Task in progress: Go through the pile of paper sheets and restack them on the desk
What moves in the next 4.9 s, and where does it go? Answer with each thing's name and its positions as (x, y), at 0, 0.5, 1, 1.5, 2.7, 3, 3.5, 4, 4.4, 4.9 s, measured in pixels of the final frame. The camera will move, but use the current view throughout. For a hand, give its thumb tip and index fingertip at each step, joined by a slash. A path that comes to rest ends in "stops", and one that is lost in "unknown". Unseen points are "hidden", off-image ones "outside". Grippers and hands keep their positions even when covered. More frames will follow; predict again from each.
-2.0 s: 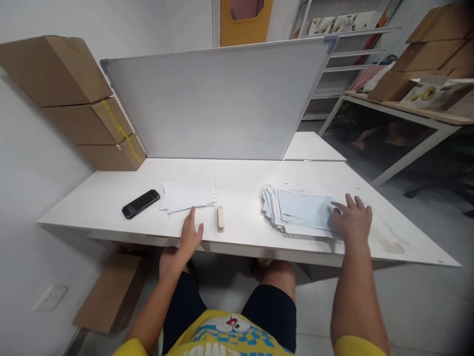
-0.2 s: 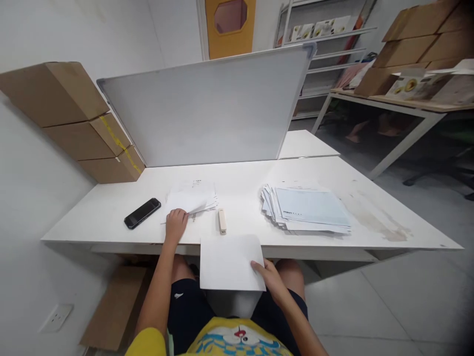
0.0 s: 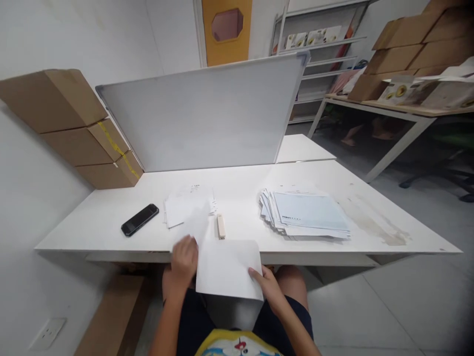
white paper sheets: (229, 268) (230, 264) (243, 247) (241, 229) (244, 261) (244, 256) (257, 256) (257, 250) (255, 260) (287, 248)
left hand: (204, 254)/(203, 245) (223, 284)/(235, 279) (211, 256)/(193, 234) (214, 246)/(213, 239) (217, 255)/(218, 263) (223, 253)/(223, 261) (228, 253)/(227, 259) (226, 250)/(226, 258) (224, 264)/(225, 265) (224, 233)/(222, 231)
right hand: (251, 270)/(247, 268) (253, 260)/(245, 258) (264, 251)/(261, 248) (259, 240)/(260, 233) (273, 262)/(268, 253) (263, 249)/(262, 233) (230, 250)/(222, 233) (231, 246)/(222, 237) (234, 277)/(223, 260) (314, 268)/(306, 260)

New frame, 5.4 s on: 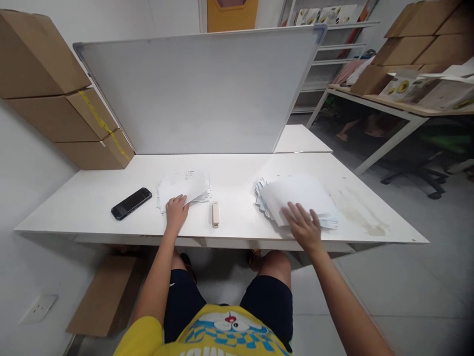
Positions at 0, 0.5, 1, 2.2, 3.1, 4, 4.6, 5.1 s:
white paper sheets with small mark: hidden (183, 193) (179, 191) (183, 196) (185, 193) (234, 245) (239, 244) (256, 237)
left hand: (189, 205)/(188, 198) (188, 207)/(186, 199) (176, 203)/(179, 206) (188, 195)/(192, 197) (191, 191)/(194, 193) (218, 254)/(232, 249) (221, 251)/(234, 236) (235, 251)/(250, 234)
right hand: (290, 223)/(278, 213) (297, 224)/(288, 210) (256, 234)/(246, 227) (234, 243)/(225, 239) (231, 247)/(221, 242) unknown

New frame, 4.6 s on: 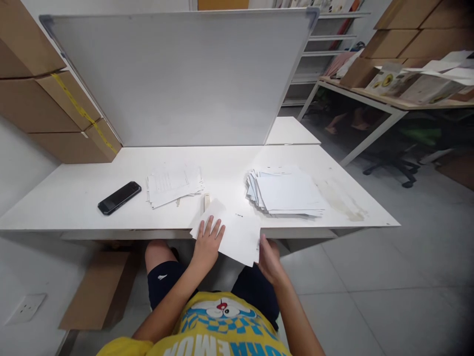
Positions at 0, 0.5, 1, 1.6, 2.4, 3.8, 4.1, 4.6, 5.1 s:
white paper sheets with small mark: (230, 233) (246, 226) (258, 213) (237, 243) (228, 235) (239, 232) (231, 245) (297, 188) (290, 192)
left hand: (212, 241)/(225, 226) (226, 240)/(241, 223) (224, 209)/(225, 200) (208, 235)/(209, 241) (207, 236)/(202, 233) (212, 236)/(213, 233) (209, 254)/(210, 249) (181, 194)/(175, 181) (186, 207)/(189, 207)

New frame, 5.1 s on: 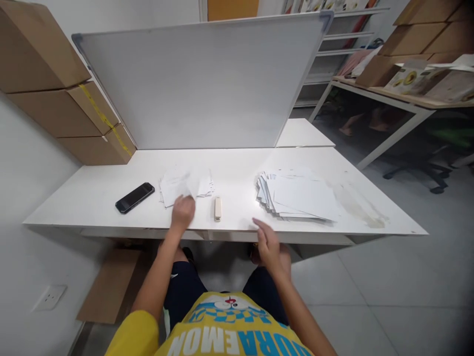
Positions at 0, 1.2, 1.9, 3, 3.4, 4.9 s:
handwritten paper sheets: (183, 189) (242, 231) (247, 234) (229, 229) (237, 238) (242, 234)
left hand: (197, 207)/(199, 207) (199, 211)/(202, 204) (219, 241)/(215, 225) (200, 234)/(198, 230) (208, 223)/(210, 213) (212, 226)/(223, 216)
right hand: (257, 230)/(252, 219) (246, 248)/(244, 243) (249, 249)/(249, 235) (255, 236)/(252, 228) (263, 242)/(264, 229) (266, 238)/(264, 228)

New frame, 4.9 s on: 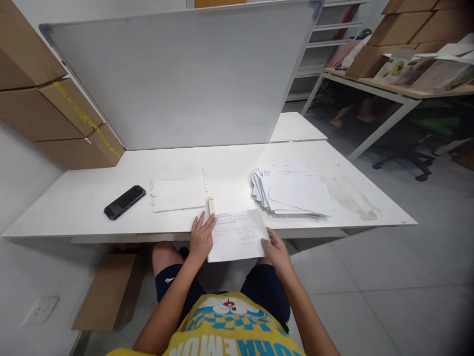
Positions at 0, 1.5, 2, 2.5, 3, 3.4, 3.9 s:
handwritten paper sheets: (238, 235) (297, 191) stops
blank white paper sheets: (179, 194) (179, 183) (178, 183) (178, 185) (200, 211) (213, 222) (225, 222)
left hand: (207, 229)/(218, 218) (184, 188)/(179, 182) (185, 193)/(184, 185) (185, 191)/(185, 186) (188, 219)/(188, 212) (194, 225)/(194, 215) (202, 228)/(198, 224)
right hand: (262, 238)/(260, 228) (267, 255)/(267, 246) (265, 255)/(269, 247) (265, 255)/(268, 246) (252, 245)/(241, 234) (252, 229)/(241, 220) (251, 223)/(250, 220)

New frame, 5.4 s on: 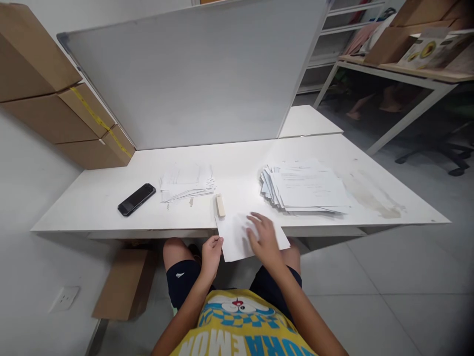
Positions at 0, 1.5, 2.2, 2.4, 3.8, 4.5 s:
blank white paper sheets: (250, 235) (280, 233) (305, 189) stops
printed paper sheets: (187, 180) (187, 180) (187, 181) (189, 183) (235, 223) (239, 226)
left hand: (224, 237)/(225, 240) (242, 234)/(245, 237) (191, 192)/(193, 184) (193, 201)/(198, 187) (199, 227)/(212, 216) (198, 229)/(211, 213)
right hand: (248, 230)/(242, 217) (297, 253)/(283, 242) (306, 217)/(297, 209) (283, 227)/(273, 224) (256, 229)/(254, 228) (263, 227)/(260, 222)

